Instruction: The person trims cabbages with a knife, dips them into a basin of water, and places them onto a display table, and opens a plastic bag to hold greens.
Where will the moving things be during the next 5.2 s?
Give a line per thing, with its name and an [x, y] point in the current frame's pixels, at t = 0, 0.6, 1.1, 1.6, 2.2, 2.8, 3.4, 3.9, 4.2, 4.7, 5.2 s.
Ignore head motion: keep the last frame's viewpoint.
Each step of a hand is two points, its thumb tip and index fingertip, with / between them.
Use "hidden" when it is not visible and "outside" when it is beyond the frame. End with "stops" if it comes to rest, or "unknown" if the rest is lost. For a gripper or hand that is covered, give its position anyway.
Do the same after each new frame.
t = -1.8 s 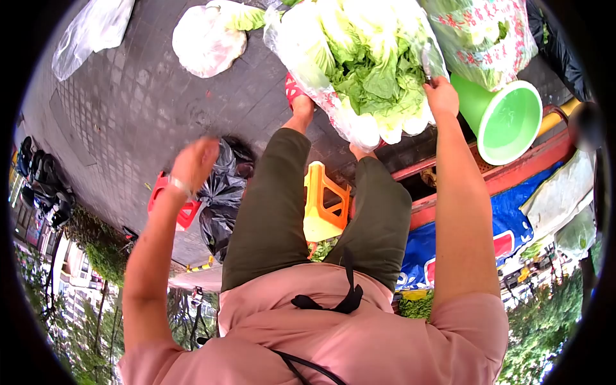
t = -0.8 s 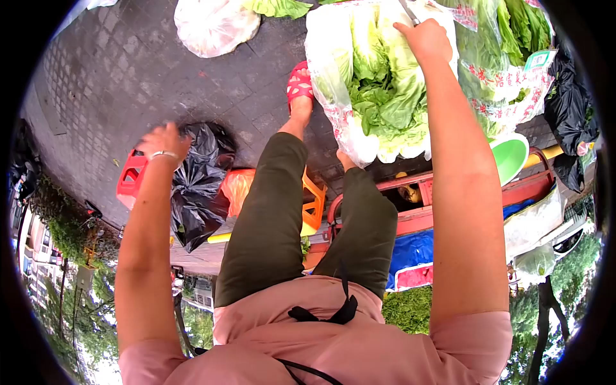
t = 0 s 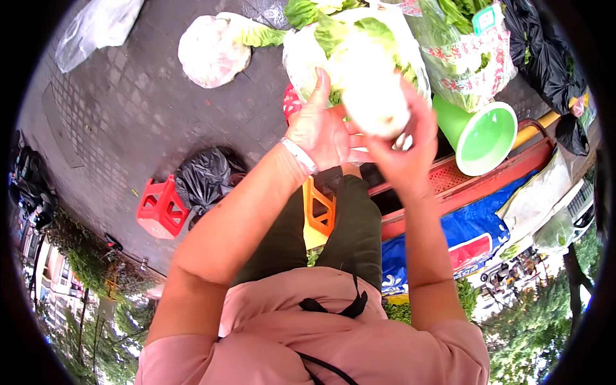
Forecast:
curved knife with wooden handle: [402, 141] [354, 105] [390, 64] [402, 101] [380, 104] [384, 169] [420, 124] hidden hidden hidden hidden
napa cabbage: [371, 82] [318, 74] [249, 93] [289, 85] [345, 146] [338, 171] [354, 177] [401, 153] [434, 165] [485, 157] [474, 134]
left hand: [319, 67]/[379, 99] [281, 89]/[315, 79] [211, 93]/[281, 72] [261, 85]/[304, 83] [327, 208]/[334, 134] [357, 195]/[359, 139] [375, 199]/[378, 144] [415, 176]/[417, 129] [460, 179]/[446, 144] [435, 152]/[426, 139] [447, 145]/[446, 136]
right hand: [366, 132]/[402, 87] [319, 139]/[348, 136] [342, 75]/[365, 67] [349, 119]/[358, 88] [367, 113]/[349, 123] [398, 186]/[399, 184] [424, 135]/[425, 146] [440, 147]/[425, 120] [471, 171]/[457, 142] [495, 138]/[489, 135] [474, 120]/[482, 119]

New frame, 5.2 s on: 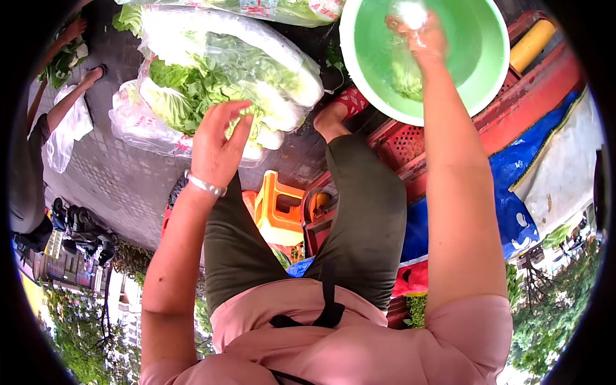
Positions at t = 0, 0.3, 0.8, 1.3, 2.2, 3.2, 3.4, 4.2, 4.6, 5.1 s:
napa cabbage: [409, 48] [510, 74] [561, 207] [539, 274] [560, 220] [556, 238] stops
left hand: [248, 119]/[245, 105] [483, 142]/[491, 62] unknown
right hand: [394, 24]/[419, 16] [493, 75]/[551, 92] unknown

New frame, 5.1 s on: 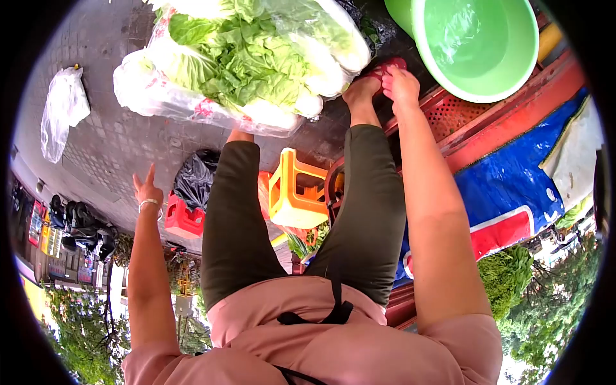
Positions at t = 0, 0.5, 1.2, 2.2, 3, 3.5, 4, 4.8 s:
curved knife with wooden handle: hidden hidden hidden [339, 115] [311, 137] [186, 118] [123, 40] [145, 81]
napa cabbage: hidden hidden hidden [260, 108] [219, 120] [142, 132] [103, 147] [99, 147]
left hand: [150, 179]/[149, 179] [178, 74]/[180, 69] [209, 71]/[207, 67] [252, 138]/[251, 128] [213, 122]/[232, 117] [137, 149]/[167, 126] [96, 167]/[110, 134] [92, 155]/[110, 126]
right hand: [392, 64]/[385, 70] [346, 7]/[345, 0] [354, 3]/[359, 2] [318, 111]/[323, 96] [264, 160]/[266, 150] [161, 173]/[179, 159] [73, 149]/[89, 119] [112, 171]/[118, 152]

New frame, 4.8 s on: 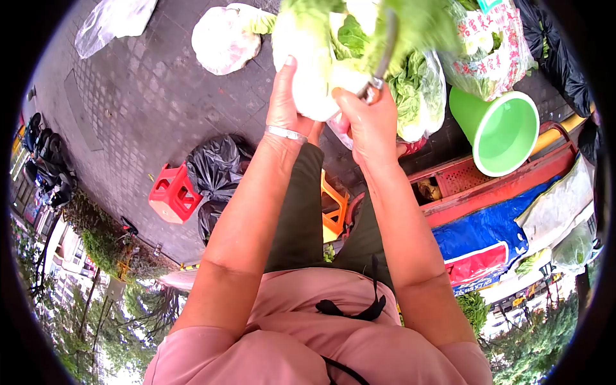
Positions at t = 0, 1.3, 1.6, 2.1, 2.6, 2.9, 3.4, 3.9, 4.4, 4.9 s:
curved knife with wooden handle: [383, 62] [361, 128] [347, 145] [400, 108] [425, 92] stops
napa cabbage: [308, 60] [326, 140] [329, 148] [326, 159] [387, 151] [443, 179] [498, 146] [515, 139] [562, 206] [550, 235]
left hand: [285, 57]/[308, 53] [334, 161]/[355, 121] [338, 169]/[357, 133] [331, 183]/[350, 151] [416, 110]/[412, 118] [461, 120]/[450, 133] [414, 150]/[404, 141] [404, 160]/[398, 151] [367, 142]/[366, 128] [465, 151]/[465, 140]
right hand: [337, 95]/[349, 88] [372, 155]/[380, 145] [364, 167]/[378, 155] [406, 123]/[416, 132] [419, 135]/[415, 103] [463, 167]/[457, 139] [494, 124]/[500, 119] [528, 132]/[533, 128] [571, 206]/[574, 213] [560, 256]/[561, 248]

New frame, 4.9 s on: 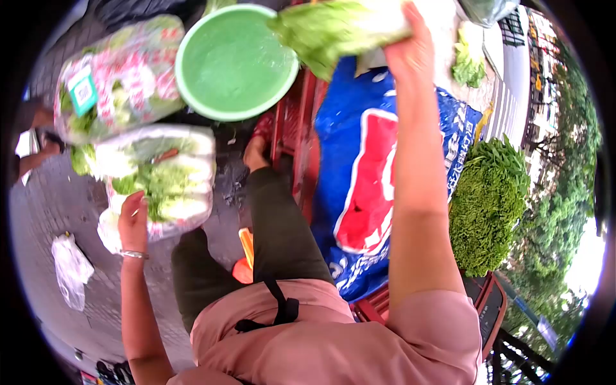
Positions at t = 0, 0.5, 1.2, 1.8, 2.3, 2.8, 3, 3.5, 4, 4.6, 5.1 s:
curved knife with wooden handle: [162, 157] [162, 157] [162, 157] [162, 157] [162, 157] [162, 157] [162, 157] [160, 166] [204, 197] [167, 207] [142, 226]
napa cabbage: [345, 29] [500, 106] [492, 62] [481, 57] [483, 63] stops
napa cabbage: [181, 207] [181, 207] [181, 207] [181, 207] [181, 207] [181, 207] [181, 207] [181, 207] [179, 206] [154, 209] [159, 242]
left hand: [143, 203]/[141, 195] [432, 58]/[435, 43] [425, 45]/[435, 25] [422, 44]/[434, 26] [424, 45]/[437, 25] [184, 219]/[177, 229] [166, 223]/[164, 226] [179, 233]/[176, 226] [181, 230]/[178, 218] [150, 227]/[135, 208] [147, 255]/[146, 229]
right hand: [409, 8]/[405, 0] [506, 102]/[498, 105] [483, 62]/[494, 62] [481, 59]/[470, 62] [475, 88]/[469, 98] [275, 89]/[273, 91] [167, 158]/[166, 155] [160, 178]/[160, 170] [197, 211]/[200, 198] [149, 214]/[156, 212] [131, 239]/[141, 234]

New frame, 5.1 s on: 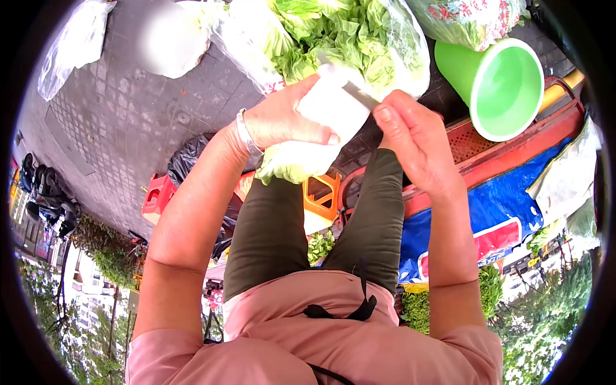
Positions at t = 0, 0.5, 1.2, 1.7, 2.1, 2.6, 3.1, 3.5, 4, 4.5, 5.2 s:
curved knife with wooden handle: [359, 94] [393, 27] [398, 49] [398, 49] [398, 49] [398, 49] [398, 49] hidden hidden hidden hidden
napa cabbage: [318, 123] [323, 110] [443, 133] [501, 113] [471, 70] [553, 127] [578, 175] [552, 255] [524, 268] [537, 244] [535, 234]
left hand: [333, 143]/[337, 96] [346, 87]/[343, 70] [468, 126]/[449, 99] [472, 132]/[463, 111] [421, 124]/[413, 108] [522, 126]/[526, 109] [579, 201]/[593, 186] [558, 271]/[564, 254] [553, 215]/[562, 215] [553, 216]/[562, 214] [556, 212]/[563, 214]
right hand: [380, 111]/[386, 120] [397, 43]/[417, 38] [488, 101]/[460, 91] [513, 93]/[509, 89] [471, 74]/[485, 70] [562, 143]/[569, 136] [588, 227]/[594, 199] [557, 262]/[558, 257] [530, 266]/[527, 273] [541, 244]/[540, 251] [545, 235]/[540, 237]

